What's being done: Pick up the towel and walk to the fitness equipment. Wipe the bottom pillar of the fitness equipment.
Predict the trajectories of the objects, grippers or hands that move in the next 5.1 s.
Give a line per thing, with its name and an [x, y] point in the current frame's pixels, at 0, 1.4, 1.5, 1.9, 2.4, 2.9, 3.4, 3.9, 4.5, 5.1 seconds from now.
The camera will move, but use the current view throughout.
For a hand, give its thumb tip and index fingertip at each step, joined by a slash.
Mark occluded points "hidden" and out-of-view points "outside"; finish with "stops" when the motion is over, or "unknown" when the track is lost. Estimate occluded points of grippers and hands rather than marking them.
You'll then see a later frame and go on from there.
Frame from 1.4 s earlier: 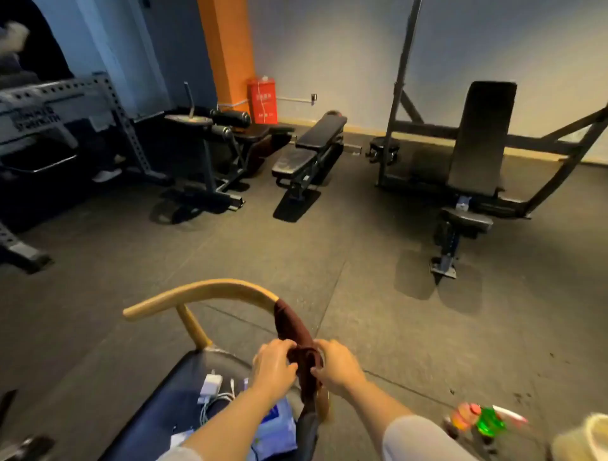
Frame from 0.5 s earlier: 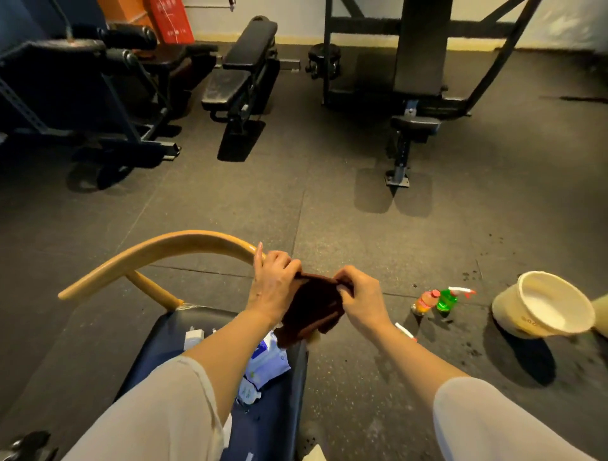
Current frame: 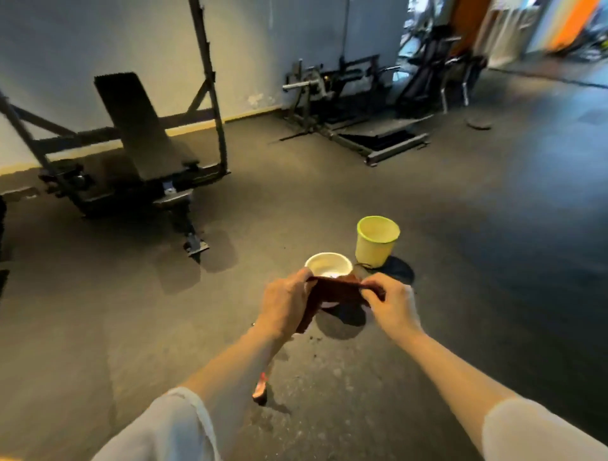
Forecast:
dark reddish-brown towel: [330, 295] outside outside outside outside outside outside outside outside outside
left hand: [314, 281]/[313, 284] outside outside outside outside outside outside outside outside outside
right hand: [363, 291]/[358, 286] outside outside outside outside outside outside outside outside outside

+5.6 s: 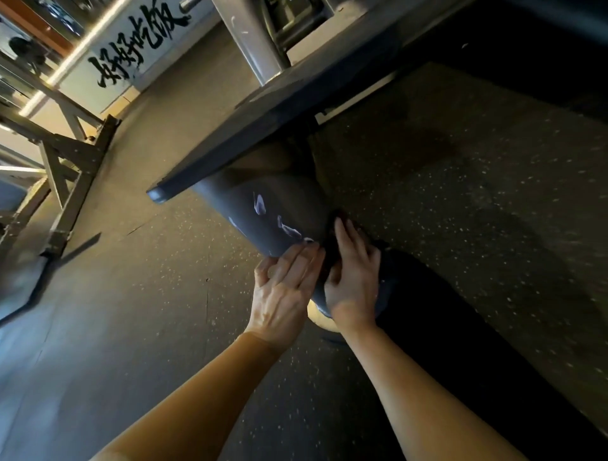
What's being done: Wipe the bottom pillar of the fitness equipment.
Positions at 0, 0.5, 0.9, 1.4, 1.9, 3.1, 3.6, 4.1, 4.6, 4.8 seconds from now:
dark reddish-brown towel: [334, 240] [352, 252] [346, 267] [330, 262] [342, 298] [312, 268] [322, 294] [288, 226] [273, 230] [292, 255]
left hand: [300, 279]/[313, 246] [294, 322]/[314, 277] [303, 311]/[318, 278] [293, 308]/[289, 270] [297, 319]/[297, 278] [294, 319]/[282, 274] [286, 313]/[276, 265] [282, 296]/[268, 248] [272, 288]/[254, 239] [271, 287]/[253, 238]
right hand: [338, 269]/[343, 219] [356, 264]/[359, 231] [347, 282]/[358, 242] [332, 287]/[331, 251] [350, 324]/[337, 292] [322, 286]/[312, 261] [333, 312]/[321, 290] [301, 250]/[286, 216] [291, 254]/[272, 220] [305, 269]/[290, 242]

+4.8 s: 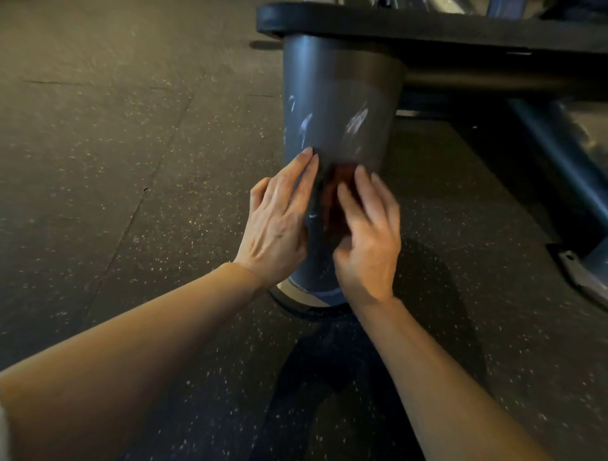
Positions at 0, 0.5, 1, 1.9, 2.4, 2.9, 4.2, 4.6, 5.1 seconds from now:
dark reddish-brown towel: [340, 196] [339, 160] [356, 181] [363, 230] [349, 240] [339, 236] [380, 164] [396, 100] [354, 264]
left hand: [297, 218]/[308, 157] [296, 206]/[304, 143] [313, 215]/[317, 157] [308, 238]/[316, 183] [302, 256]/[311, 204] [275, 279]/[288, 229] [336, 218]/[327, 169] [337, 198]/[330, 143] [316, 270]/[324, 221]
right hand: [346, 217]/[345, 182] [355, 181]/[348, 142] [366, 200]/[369, 154] [360, 257]/[380, 212] [344, 263]/[362, 228] [340, 266]/[340, 235] [348, 200]/[373, 161] [371, 124]/[394, 87] [354, 265]/[370, 238]

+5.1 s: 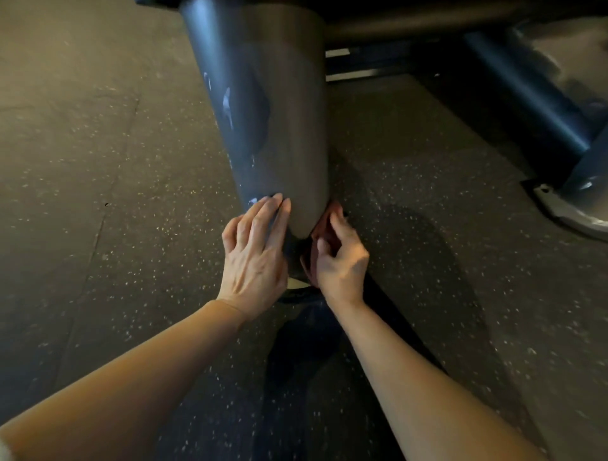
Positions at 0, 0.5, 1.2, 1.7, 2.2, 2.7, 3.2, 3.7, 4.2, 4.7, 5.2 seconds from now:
dark reddish-brown towel: [323, 240] [289, 212] [265, 208] [249, 235] [257, 202] [260, 230] [244, 157] [230, 137] [218, 88] [222, 103] [247, 111]
left hand: [280, 253]/[279, 201] [244, 258]/[240, 221] [283, 222]/[268, 196] [243, 227]/[236, 217] [256, 211]/[246, 200] [249, 226]/[244, 218] [236, 164]/[223, 147] [238, 160]/[207, 125] [235, 119]/[207, 77] [231, 110]/[193, 77] [280, 141]/[240, 90]
right hand: [322, 240]/[334, 210] [265, 256]/[272, 218] [307, 212]/[313, 180] [295, 213]/[309, 179] [298, 206]/[312, 176] [295, 206]/[314, 176] [288, 179]/[297, 142] [264, 146]/[269, 98] [266, 130]/[267, 88] [264, 141]/[267, 100] [286, 133]/[295, 93]

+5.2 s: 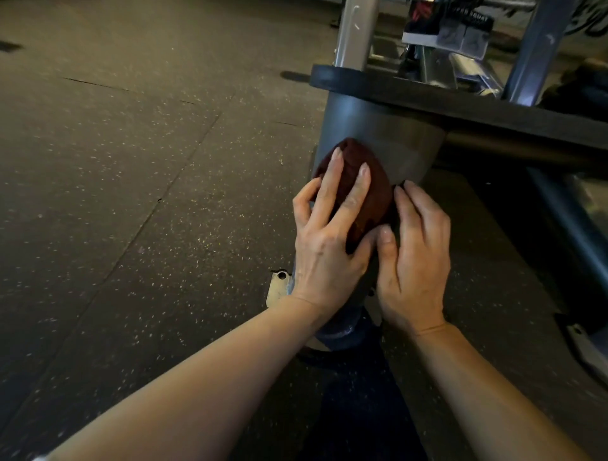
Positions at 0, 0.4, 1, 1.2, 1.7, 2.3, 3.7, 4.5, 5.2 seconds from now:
dark reddish-brown towel: [355, 188] [324, 235] [333, 233] [317, 294] [294, 324] [310, 298] [302, 327] [308, 320] [308, 280]
left hand: [374, 222]/[358, 170] [333, 242]/[308, 200] [339, 245]/[324, 209] [316, 286]/[302, 267] [284, 307]/[281, 296] [301, 293]/[295, 278] [287, 307]/[290, 313] [277, 326]/[291, 292] [303, 277]/[299, 261]
right hand: [389, 222]/[403, 188] [381, 240]/[390, 205] [363, 270]/[379, 237] [360, 284]/[374, 251] [355, 324]/[364, 281] [357, 334]/[360, 288] [301, 345]/[310, 308] [328, 340]/[308, 319] [323, 301]/[323, 278]

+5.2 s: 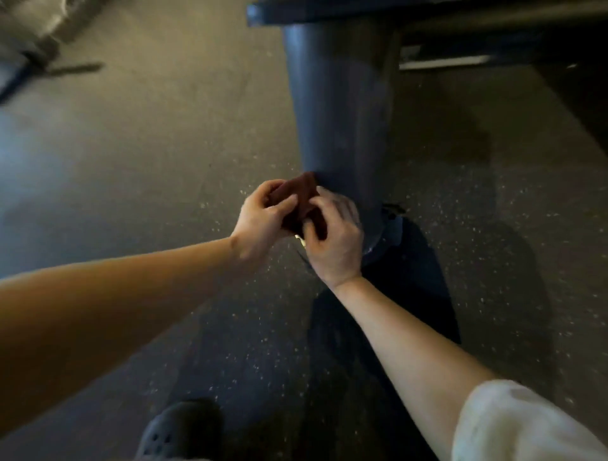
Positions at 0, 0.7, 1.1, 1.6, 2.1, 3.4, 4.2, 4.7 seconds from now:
dark reddish-brown towel: [298, 202] [301, 176] [305, 218] [290, 179] [299, 176] [281, 179] [281, 121] [274, 61]
left hand: [294, 200]/[291, 187] [301, 178]/[290, 168] [304, 217]/[301, 198] [291, 183]/[285, 172] [293, 192]/[289, 176] [267, 151]/[280, 145] [282, 118]/[278, 93] [275, 67]/[267, 34]
right hand: [311, 217]/[313, 199] [332, 202]/[338, 179] [321, 219]/[331, 172] [316, 213]/[333, 163] [315, 219]/[342, 185] [285, 196]/[293, 170] [295, 129]/[310, 102] [292, 122]/[305, 95]

